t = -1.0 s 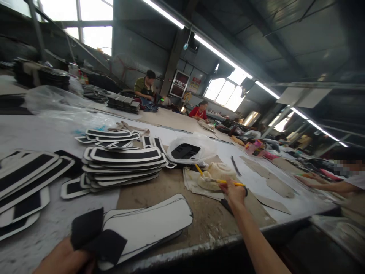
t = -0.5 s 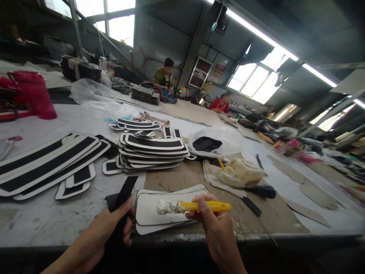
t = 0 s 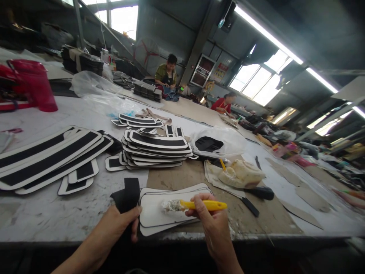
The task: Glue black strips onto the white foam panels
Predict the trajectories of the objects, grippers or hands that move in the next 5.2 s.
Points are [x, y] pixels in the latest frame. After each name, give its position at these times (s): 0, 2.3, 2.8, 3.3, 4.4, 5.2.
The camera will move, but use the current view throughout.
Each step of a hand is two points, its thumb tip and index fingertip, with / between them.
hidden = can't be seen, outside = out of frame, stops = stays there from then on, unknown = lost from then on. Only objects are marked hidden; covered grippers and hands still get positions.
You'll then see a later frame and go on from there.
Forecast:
yellow-handled glue brush: [193, 205] [236, 246] [284, 262] hidden [220, 195] [235, 196]
bunch of black strips: [127, 199] hidden hidden [127, 213] hidden [119, 204]
white foam panel: [174, 208] [183, 212] [260, 211] [246, 217] stops
right hand: [194, 198]/[194, 201] [227, 209]/[226, 228] [278, 229]/[281, 238] unknown

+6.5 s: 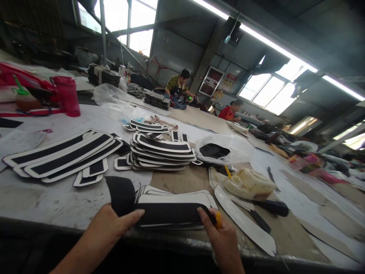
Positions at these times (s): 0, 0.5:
yellow-handled glue brush: [218, 224] [201, 213]
bunch of black strips: [121, 196] [141, 190]
left hand: [144, 208]/[124, 228] [148, 206]/[139, 212]
right hand: [200, 211]/[203, 218] [201, 211]/[198, 211]

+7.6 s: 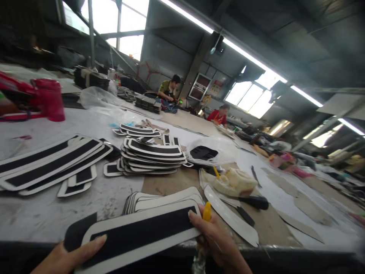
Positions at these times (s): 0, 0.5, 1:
yellow-handled glue brush: [203, 236] [204, 225] [215, 193]
white foam panel: [143, 236] [151, 227] [156, 218]
black strip: [144, 235] [152, 226] [156, 216]
right hand: [192, 212]/[188, 215] [193, 206]/[191, 207] [197, 188]/[202, 188]

